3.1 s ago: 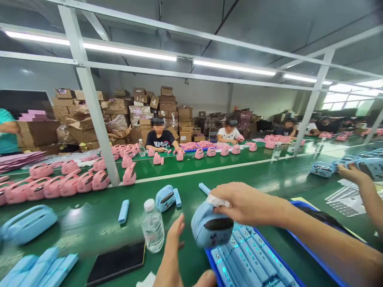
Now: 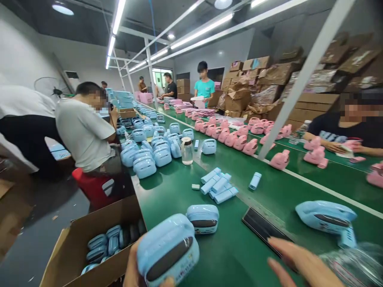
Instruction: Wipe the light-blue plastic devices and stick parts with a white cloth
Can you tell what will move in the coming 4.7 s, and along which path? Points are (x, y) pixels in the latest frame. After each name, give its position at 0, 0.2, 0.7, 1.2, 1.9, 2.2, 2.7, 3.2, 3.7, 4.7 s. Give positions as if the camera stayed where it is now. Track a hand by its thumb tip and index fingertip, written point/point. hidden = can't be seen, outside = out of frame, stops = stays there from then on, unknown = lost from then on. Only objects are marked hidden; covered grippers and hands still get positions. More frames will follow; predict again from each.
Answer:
light-blue plastic device with handle: (169, 251) (155, 221) (157, 232) (155, 248) (154, 246) (155, 243) (150, 243) (152, 244) (153, 247) (143, 242)
small white and teal eraser: (196, 187) (196, 186) (185, 186) (177, 249) (170, 244) (172, 239) (167, 239) (162, 245) (164, 247) hidden
left hand: (169, 259)/(154, 231) (155, 230)/(142, 221) (161, 244)/(149, 222) (161, 263)/(149, 232) (160, 260)/(150, 230) (158, 260)/(151, 229) (154, 255)/(148, 230) (157, 258)/(150, 232) (158, 260)/(151, 232) (148, 255)/(137, 231)

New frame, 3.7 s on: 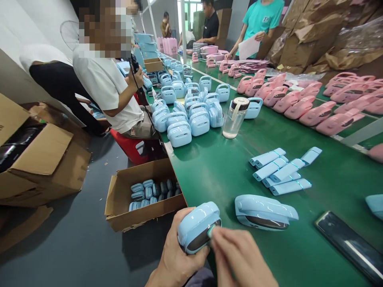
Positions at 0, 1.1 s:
light-blue plastic device with handle: (199, 228) (191, 226)
left hand: (205, 243)/(194, 210) (200, 244)/(182, 211)

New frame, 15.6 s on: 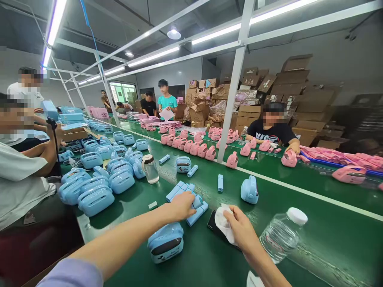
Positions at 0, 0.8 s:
white cloth: (224, 222) (203, 191)
right hand: (225, 209)/(221, 210) (198, 189)/(200, 191)

